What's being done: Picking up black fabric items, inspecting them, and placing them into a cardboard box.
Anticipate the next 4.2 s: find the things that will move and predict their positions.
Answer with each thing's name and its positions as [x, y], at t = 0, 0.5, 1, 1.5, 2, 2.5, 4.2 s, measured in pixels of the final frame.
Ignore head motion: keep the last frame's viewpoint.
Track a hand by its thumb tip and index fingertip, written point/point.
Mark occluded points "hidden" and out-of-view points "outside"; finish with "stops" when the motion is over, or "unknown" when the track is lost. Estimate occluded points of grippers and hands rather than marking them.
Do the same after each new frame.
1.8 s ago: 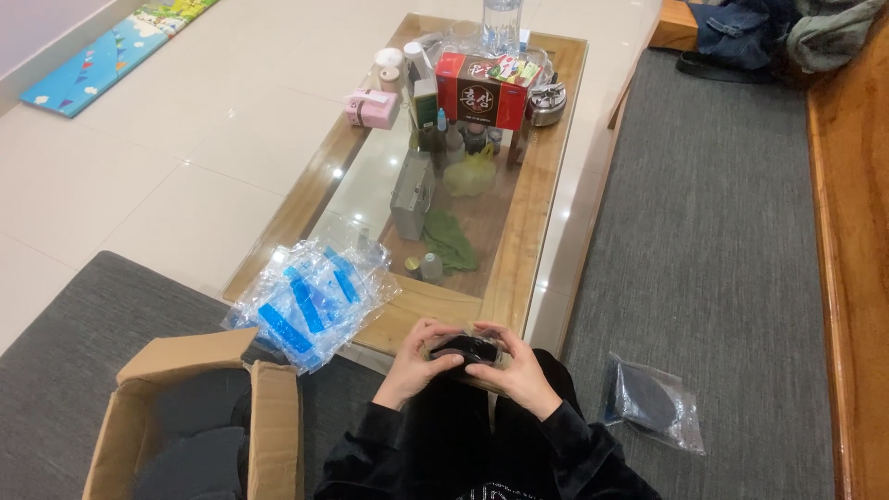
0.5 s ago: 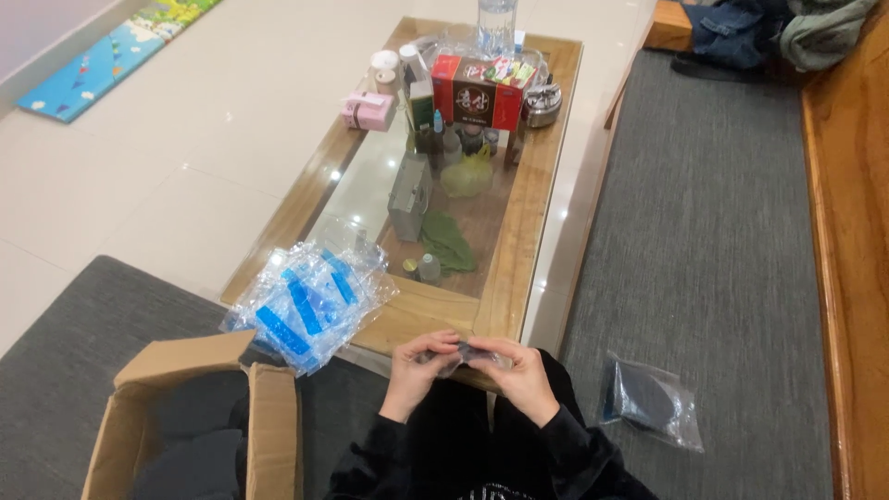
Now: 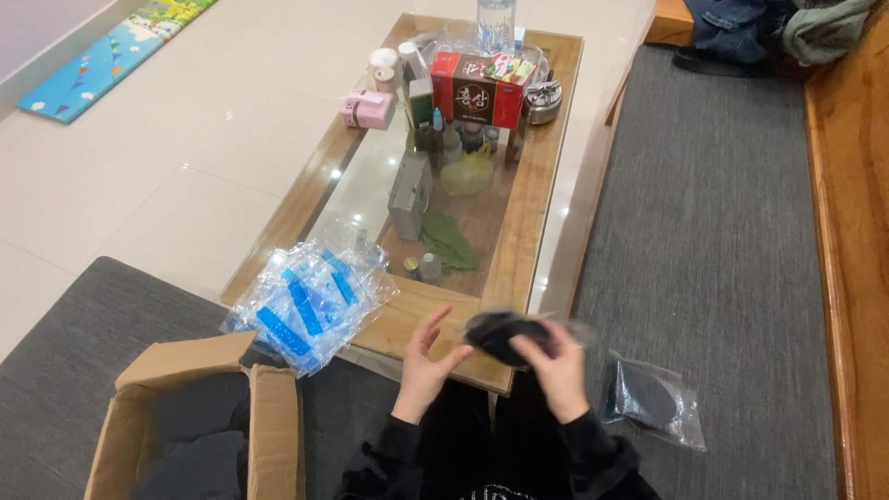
clear plastic bag of black masks: [514, 337] [631, 394] [652, 420] [642, 422] stops
stack of black face masks: [195, 469] [195, 469] [195, 469] [195, 469] outside outside outside
left hand: [472, 352]/[450, 307] [402, 369]/[401, 354] [251, 418]/[242, 407] [208, 461]/[164, 453] outside outside [223, 481]/[153, 488]
right hand: [518, 344]/[526, 319] [628, 392]/[656, 399] [654, 415]/[674, 421] [605, 376]/[608, 362] [508, 401]/[504, 393] [509, 402]/[505, 394] [490, 399]/[487, 389]

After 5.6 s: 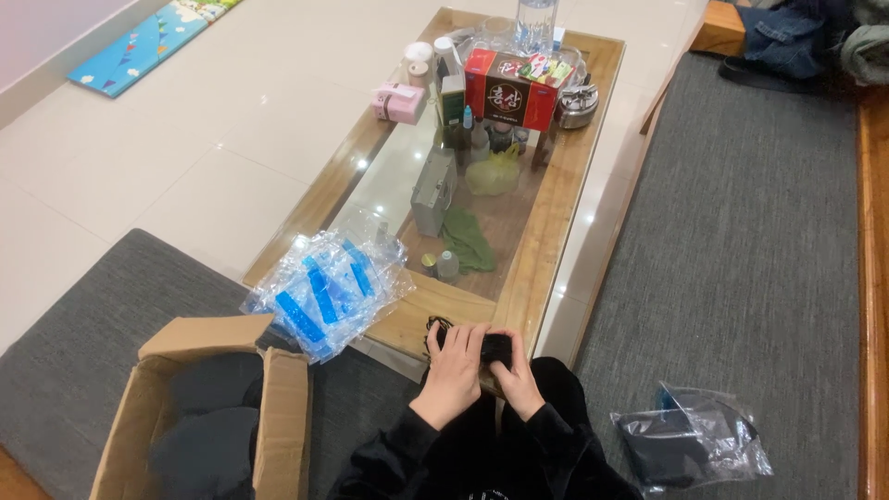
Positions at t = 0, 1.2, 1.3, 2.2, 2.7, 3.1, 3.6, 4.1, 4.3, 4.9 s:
stack of black face masks: [472, 344] [452, 344] [451, 341] [453, 341] [455, 342] [459, 340] [462, 336] [460, 336] [460, 335] [451, 338]
left hand: [473, 366]/[488, 328] [468, 361]/[470, 351] [467, 359]/[471, 352] [467, 359]/[473, 353] [471, 359]/[474, 348] [473, 357]/[474, 344] [480, 350]/[466, 338] [480, 350]/[467, 338] [480, 351]/[467, 338] [467, 357]/[469, 347]
right hand: [498, 369]/[493, 334] [482, 362]/[498, 325] [483, 362]/[495, 326] [486, 357]/[490, 346] [491, 352]/[490, 331] [489, 350]/[496, 321] [488, 337]/[494, 304] [487, 331]/[489, 302] [486, 337]/[493, 305] [487, 349]/[493, 332]

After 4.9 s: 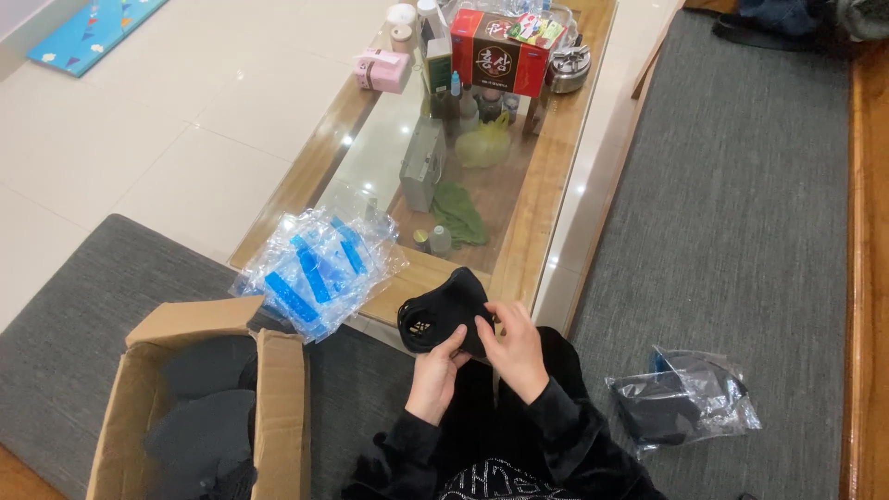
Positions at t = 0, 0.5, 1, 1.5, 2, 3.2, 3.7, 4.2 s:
stack of black face masks: [443, 314] [410, 322] [409, 328] [435, 333] [437, 333] [439, 334] [435, 333] [414, 333]
black face mask: [456, 306] [475, 286] [483, 296] [492, 290] [492, 290] [492, 290] [492, 290] hidden
black face mask: hidden hidden hidden hidden hidden [450, 325] [455, 321] [481, 293]
left hand: [460, 333]/[462, 323] [422, 336]/[429, 329] [418, 342]/[421, 333] [451, 349]/[455, 340] [454, 350]/[458, 341] [457, 350]/[458, 339] [458, 348]/[458, 335] [426, 343]/[433, 335]
right hand: [480, 324]/[486, 308] [499, 296]/[499, 290] [502, 307]/[514, 283] [473, 338]/[474, 312] [475, 343]/[478, 314] [478, 340]/[480, 318] [476, 338]/[479, 327] [506, 305]/[506, 299]

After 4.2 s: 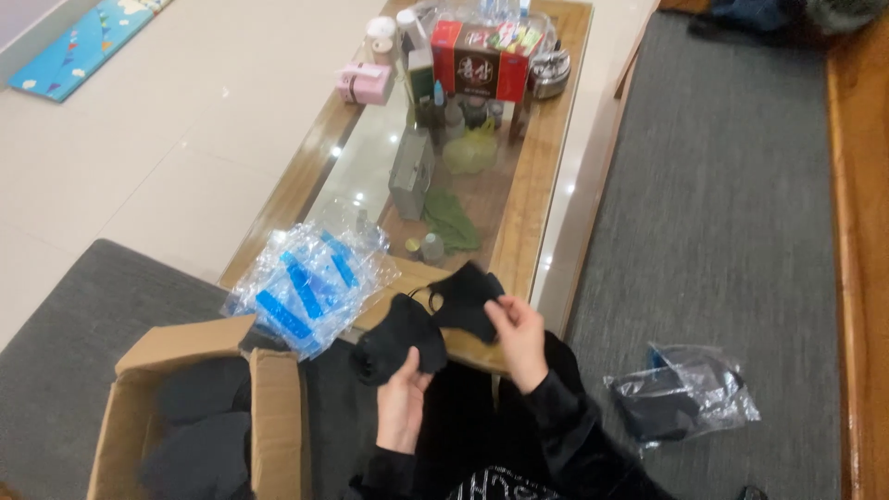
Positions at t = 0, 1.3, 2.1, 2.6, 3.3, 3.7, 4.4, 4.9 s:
stack of black face masks: [400, 343] [425, 340] [424, 342] [423, 343] [420, 345] [409, 349] [405, 344] [420, 346]
black face mask: hidden hidden hidden [433, 333] [438, 331] [450, 306] [473, 304] [479, 296]
left hand: [412, 352]/[420, 343] [446, 353]/[446, 341] [444, 355]/[445, 341] [446, 356]/[444, 342] [444, 356]/[443, 343] [426, 357]/[425, 343] [418, 358]/[419, 347] [437, 361]/[436, 349]
right hand: [491, 309]/[491, 303] [463, 336]/[464, 307] [462, 345]/[464, 319] [462, 345]/[463, 319] [458, 345]/[462, 334] [473, 316]/[475, 311] [488, 318]/[491, 308] [464, 336]/[458, 321]

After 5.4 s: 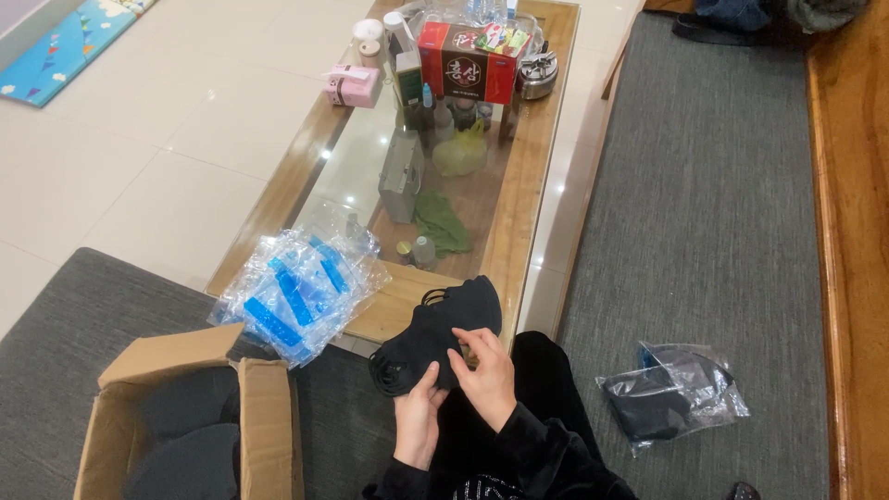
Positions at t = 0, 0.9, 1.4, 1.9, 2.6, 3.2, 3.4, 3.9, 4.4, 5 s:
stack of black face masks: [414, 354] [404, 358] [402, 355] [416, 355] [415, 356] [401, 359] [406, 357] [426, 373] [428, 385] [428, 382]
black face mask: [425, 344] [449, 318] [468, 309] [475, 302] [475, 302] hidden hidden hidden hidden hidden
black face mask: hidden hidden hidden hidden [432, 343] [466, 316] [466, 314] [464, 311] [466, 318] [466, 318]
left hand: [434, 369]/[433, 356] [421, 368]/[425, 359] [416, 368]/[418, 357] [437, 369]/[432, 354] [437, 370]/[436, 357] [415, 370]/[416, 359] [420, 370]/[421, 359] [439, 388]/[444, 375] [444, 402]/[446, 388] [447, 395]/[444, 378]
right hand: [454, 355]/[454, 333] [470, 332]/[476, 323] [480, 325]/[499, 297] [456, 355]/[453, 334] [460, 351]/[462, 344] [488, 320]/[491, 315] [489, 320]/[494, 314] [487, 320]/[490, 307] [464, 387]/[464, 362] [466, 388]/[470, 371]

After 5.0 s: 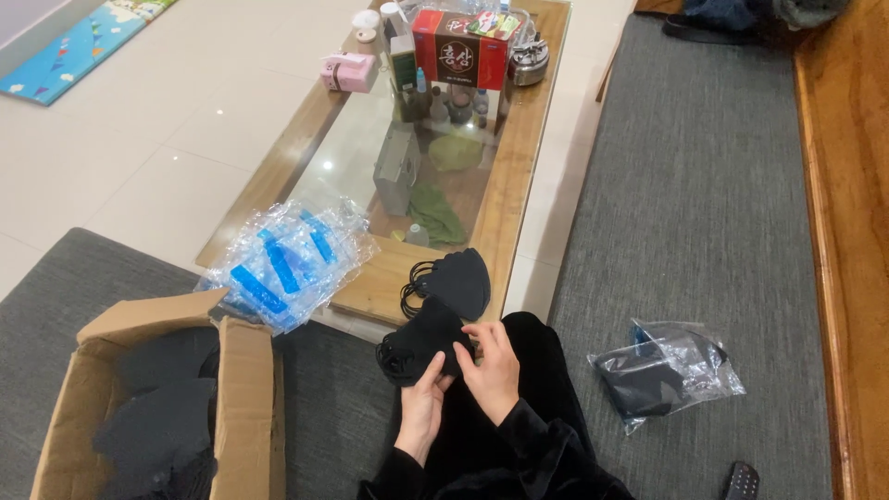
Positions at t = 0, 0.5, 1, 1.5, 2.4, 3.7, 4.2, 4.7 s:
black face mask: hidden hidden [427, 330] [433, 331] [465, 278] stops
right hand: [459, 348]/[463, 331] [461, 344]/[464, 321] [453, 342]/[459, 330] [463, 336]/[459, 321] [478, 288]/[495, 258] [447, 330]/[450, 309] stops

